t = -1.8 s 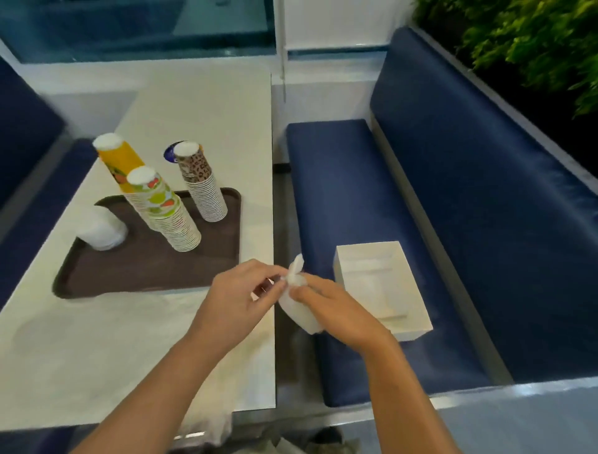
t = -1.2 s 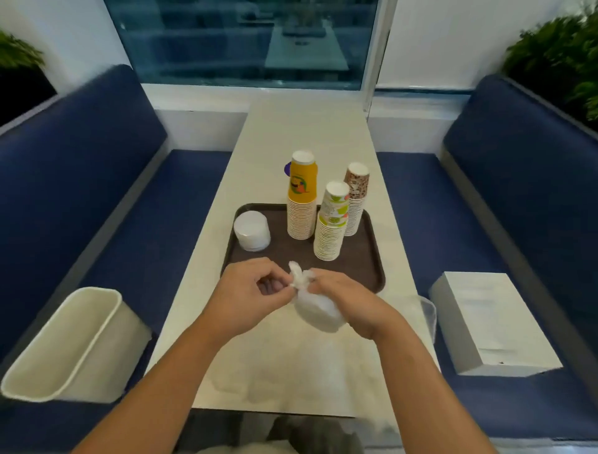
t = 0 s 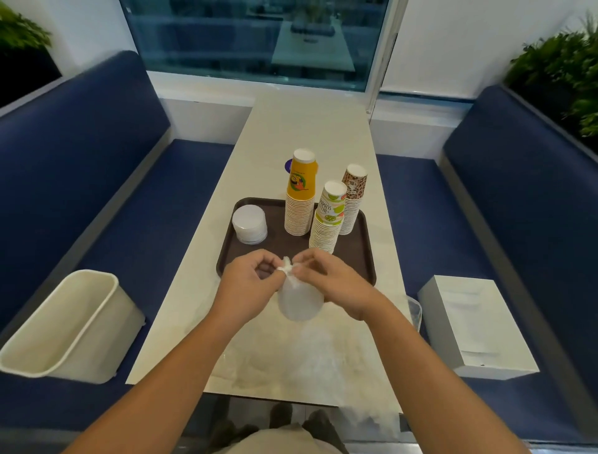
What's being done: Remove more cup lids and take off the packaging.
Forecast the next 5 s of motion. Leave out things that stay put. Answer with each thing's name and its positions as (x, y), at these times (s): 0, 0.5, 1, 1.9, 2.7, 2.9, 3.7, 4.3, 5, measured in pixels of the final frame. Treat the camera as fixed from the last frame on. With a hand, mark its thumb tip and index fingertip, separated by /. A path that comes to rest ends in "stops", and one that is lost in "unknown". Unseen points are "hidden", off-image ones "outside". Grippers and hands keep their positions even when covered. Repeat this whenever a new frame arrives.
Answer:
thin clear plastic bag: (299, 293) (296, 280) (298, 271) (309, 272) (303, 257) (311, 245) (295, 236) (282, 233) (296, 230)
small stack of white cup lids: (301, 300) (299, 290) (300, 283) (311, 279) (305, 266) (307, 265) (316, 261) (290, 260) (287, 274)
left hand: (283, 273)/(285, 268) (277, 264)/(281, 254) (280, 230)/(289, 250) (303, 255)/(301, 257) (278, 231)/(282, 232) (294, 231)/(295, 228) (230, 197)/(234, 185) (286, 225)/(282, 230) (271, 244)/(278, 236)
right hand: (294, 267)/(292, 265) (303, 258)/(301, 252) (303, 249)/(301, 247) (308, 249)/(307, 232) (350, 232)/(349, 222) (319, 244)/(315, 212) (314, 236)/(301, 232) (309, 227)/(298, 236) (317, 216)/(313, 216)

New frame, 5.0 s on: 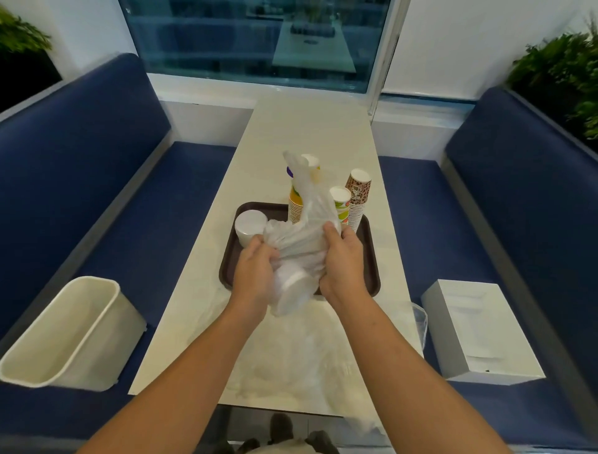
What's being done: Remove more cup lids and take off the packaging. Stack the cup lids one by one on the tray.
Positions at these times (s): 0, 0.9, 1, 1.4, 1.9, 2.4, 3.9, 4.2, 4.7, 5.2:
thin clear plastic bag: (301, 239) (313, 246) (309, 249) (295, 262) (294, 267) (293, 272) (284, 272) (249, 278) (249, 337) (245, 334)
small stack of white cup lids: (292, 284) (256, 305) (251, 307) (242, 307) (243, 319) (274, 314) (270, 270) (316, 258) (266, 266) (241, 254)
left hand: (275, 253)/(283, 245) (263, 243)/(279, 250) (258, 245)/(275, 253) (257, 246)/(264, 254) (266, 266)/(266, 287) (300, 264)/(301, 281) (228, 245)/(224, 269) (205, 263)/(196, 259) (240, 324)/(253, 314) (242, 232)/(254, 242)
right hand: (322, 224)/(317, 224) (410, 204)/(409, 196) (404, 193)/(412, 185) (334, 228)/(345, 238) (344, 218)/(335, 219) (340, 243)/(330, 248) (272, 258)/(269, 254) (318, 246)/(332, 248) (259, 259)/(276, 255) (223, 258)/(245, 240)

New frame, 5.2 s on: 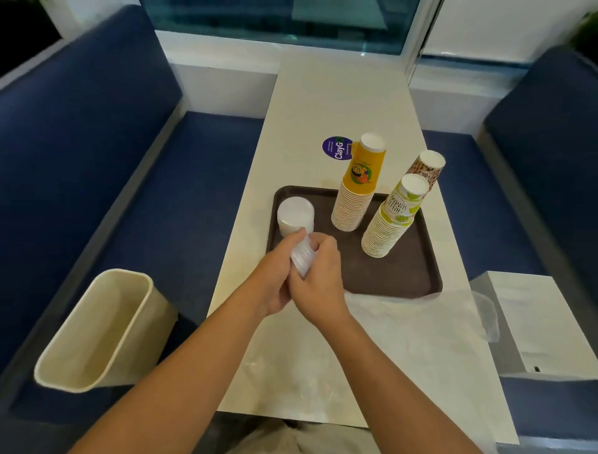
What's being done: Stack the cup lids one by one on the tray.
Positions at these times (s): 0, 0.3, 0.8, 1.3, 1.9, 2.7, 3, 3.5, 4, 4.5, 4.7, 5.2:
small stack of white cup lids: (302, 256) (291, 250) (278, 247) (275, 253) (274, 256) (267, 249) (272, 249) (271, 251) (267, 248) stops
translucent cup lid: hidden hidden (324, 232) (311, 256) hidden hidden hidden hidden hidden hidden hidden hidden
translucent cup lid: hidden hidden hidden hidden (280, 244) (310, 254) (307, 250) hidden hidden hidden hidden hidden
translucent cup lid: hidden hidden hidden hidden hidden hidden hidden (304, 226) (312, 254) hidden hidden hidden
translucent cup lid: hidden hidden hidden hidden hidden hidden hidden hidden hidden (293, 227) (315, 233) (310, 253)
left hand: (304, 231)/(312, 240) (288, 222)/(306, 229) (272, 222)/(292, 225) (260, 225)/(285, 226) (260, 222)/(288, 231) (255, 221)/(279, 223) (258, 219)/(285, 222) (260, 219)/(285, 230) (259, 231)/(279, 230) (260, 221)/(285, 226) (264, 227)/(282, 226) (259, 226)/(283, 230)
right hand: (283, 262)/(306, 239) (299, 243)/(305, 233) (312, 237)/(327, 218) (304, 268)/(314, 244) (272, 254)/(282, 221) (304, 265)/(312, 238) (279, 252)/(285, 224) (295, 238)/(307, 213) (304, 265)/(312, 241) (282, 236)/(296, 205) (300, 239)/(318, 215) (300, 264)/(313, 236)

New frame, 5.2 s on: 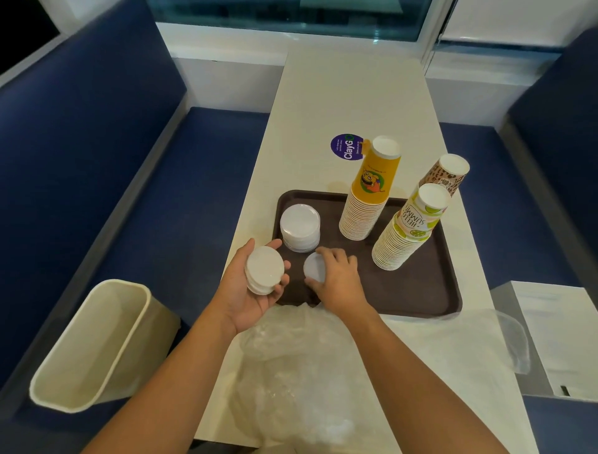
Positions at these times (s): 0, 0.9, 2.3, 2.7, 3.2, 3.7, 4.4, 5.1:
small stack of white cup lids: (264, 270) (265, 278) (271, 271) (267, 275) (265, 273) (266, 271) (283, 269) (315, 262)
white cup lid: hidden (286, 258) (324, 262) (324, 262) hidden hidden hidden hidden
white cup lid: hidden hidden hidden (268, 268) (318, 258) (315, 263) (325, 258) hidden
left hand: (258, 242)/(285, 245) (261, 244)/(289, 254) (265, 245)/(293, 254) (258, 239)/(288, 254) (263, 248)/(285, 258) (263, 247)/(286, 256) (271, 237)/(297, 252) (307, 254)/(299, 253)
right hand: (305, 278)/(319, 248) (274, 275)/(294, 235) (263, 290)/(276, 242) (263, 288)/(277, 243) (308, 268)/(329, 238) (307, 276)/(327, 245) (275, 285)/(287, 246) (313, 262)/(329, 242)

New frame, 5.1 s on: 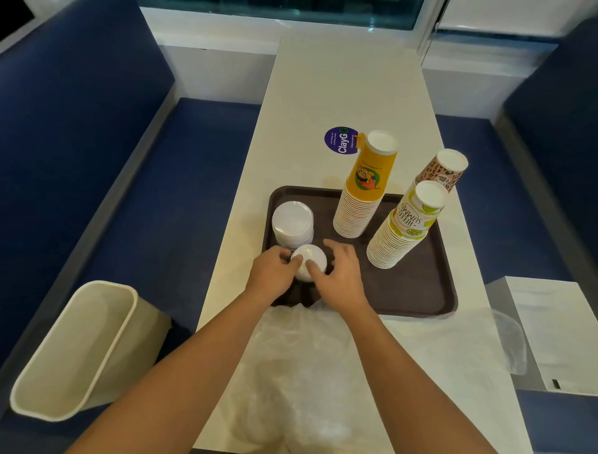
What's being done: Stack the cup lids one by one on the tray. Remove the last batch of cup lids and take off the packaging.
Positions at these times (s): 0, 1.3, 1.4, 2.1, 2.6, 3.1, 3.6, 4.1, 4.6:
knotted plastic bag of cup lids: hidden hidden hidden hidden hidden hidden hidden (578, 343) outside
left hand: (300, 253)/(292, 252) (297, 255)/(290, 242) (315, 257)/(306, 237) (570, 327)/(555, 296) outside (553, 355)/(539, 328) (544, 361)/(534, 337) outside/(585, 315) outside
right hand: (306, 262)/(323, 240) (344, 251)/(338, 255) (363, 256)/(356, 253) outside outside (566, 356)/(569, 346) (500, 337)/(499, 312) (593, 352)/(590, 342) outside

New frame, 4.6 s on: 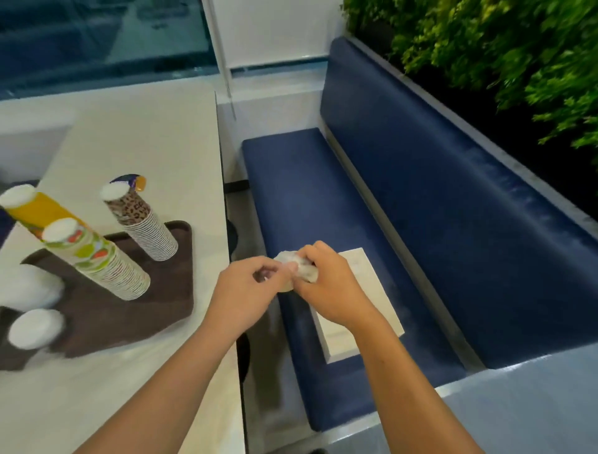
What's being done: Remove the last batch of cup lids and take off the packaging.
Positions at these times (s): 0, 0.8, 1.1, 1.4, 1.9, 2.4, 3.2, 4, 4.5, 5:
knotted plastic bag of cup lids: (295, 269) outside outside outside outside outside outside outside outside outside
left hand: (292, 265)/(288, 268) outside outside outside outside outside outside outside outside outside
right hand: (286, 272)/(293, 264) outside outside outside outside outside outside outside outside outside

